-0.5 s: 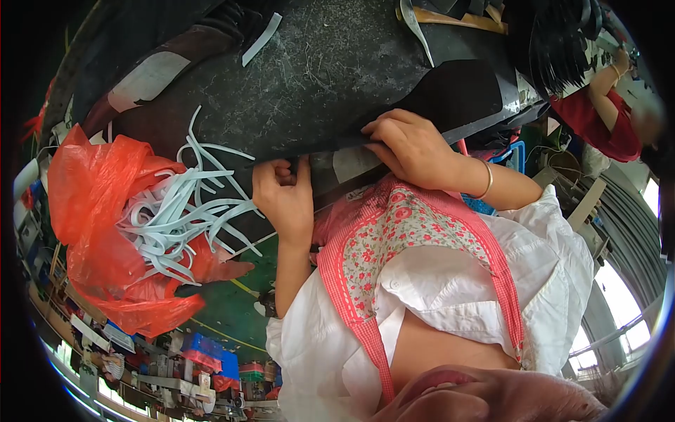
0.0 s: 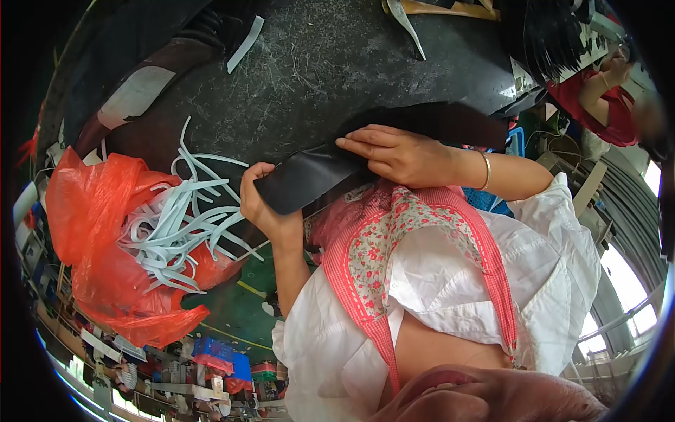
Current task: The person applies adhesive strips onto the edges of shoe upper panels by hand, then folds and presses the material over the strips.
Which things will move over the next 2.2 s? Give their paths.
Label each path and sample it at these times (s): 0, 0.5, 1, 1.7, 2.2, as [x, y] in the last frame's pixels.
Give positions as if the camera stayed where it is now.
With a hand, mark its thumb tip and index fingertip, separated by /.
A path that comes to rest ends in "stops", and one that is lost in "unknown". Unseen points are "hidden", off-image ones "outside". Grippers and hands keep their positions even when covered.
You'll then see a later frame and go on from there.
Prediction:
black shoe upper panel: [374, 119] [358, 134] [359, 135] [367, 133] [371, 123]
left hand: [290, 175]/[271, 168] [285, 179]/[270, 166] [276, 186]/[273, 159] [372, 176]/[350, 145] [366, 158]/[357, 139]
right hand: [381, 171]/[377, 157] [345, 187]/[343, 173] [342, 189]/[339, 176] [403, 159]/[396, 134] [408, 152]/[398, 127]

